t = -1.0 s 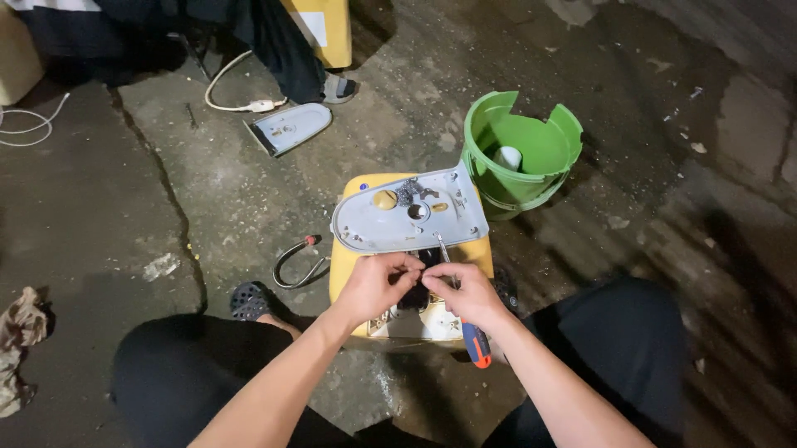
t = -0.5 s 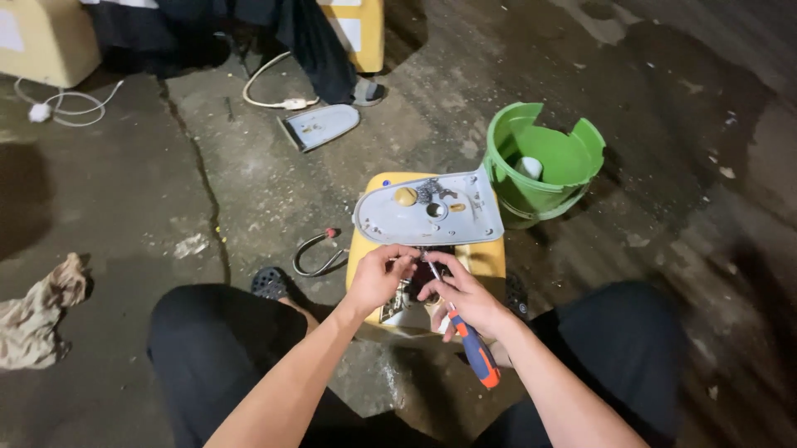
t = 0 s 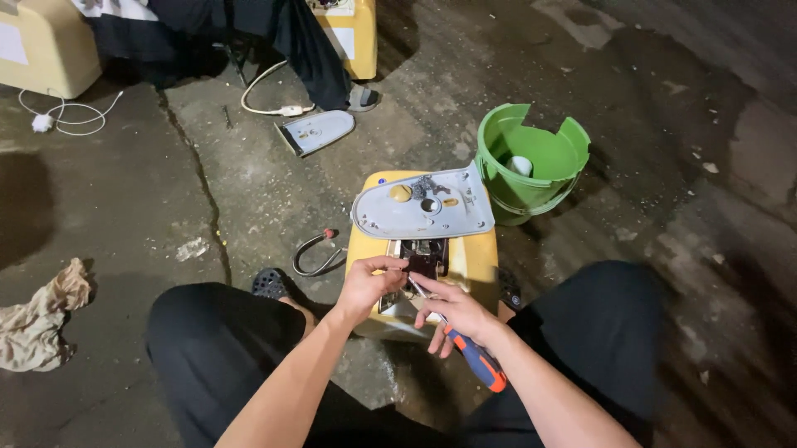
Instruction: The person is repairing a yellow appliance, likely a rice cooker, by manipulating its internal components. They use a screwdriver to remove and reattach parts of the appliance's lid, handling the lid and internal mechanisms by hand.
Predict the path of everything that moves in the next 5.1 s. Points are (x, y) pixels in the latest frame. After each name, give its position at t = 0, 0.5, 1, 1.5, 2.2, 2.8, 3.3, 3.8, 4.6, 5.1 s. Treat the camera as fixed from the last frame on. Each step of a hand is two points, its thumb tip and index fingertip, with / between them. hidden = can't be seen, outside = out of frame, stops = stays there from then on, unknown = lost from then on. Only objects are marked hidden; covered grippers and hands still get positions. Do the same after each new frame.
blue and orange screwdriver: (458, 340) (460, 346) (452, 340) (469, 302) (448, 281) (439, 268) (441, 258) (442, 258) (404, 239) (424, 264)
small metal screw: (407, 273) (406, 280) (405, 275) (403, 242) (415, 232) (458, 200) hidden hidden hidden hidden
left hand: (401, 274)/(405, 264) (401, 276)/(404, 267) (401, 269)/(399, 262) (400, 239)/(397, 235) (411, 233)/(413, 226) (428, 265)/(446, 255) (447, 297)/(456, 294) (448, 296)/(458, 290) (410, 240)/(417, 198) (421, 262)/(431, 234)
right hand: (428, 302)/(415, 274) (427, 305)/(412, 278) (421, 297)/(410, 272) (421, 257)/(408, 241) (420, 246)/(421, 239) (456, 206)/(454, 208) (448, 222)/(452, 229) (449, 230)/(434, 208) (415, 273)/(417, 274) (416, 303)/(419, 294)

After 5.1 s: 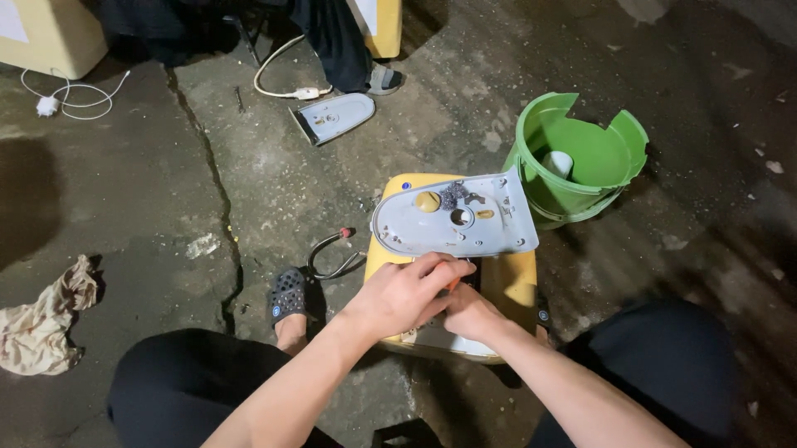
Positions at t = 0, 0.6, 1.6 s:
right hand: (439, 318)/(443, 309) (437, 310)/(440, 303) (436, 299)/(437, 294)

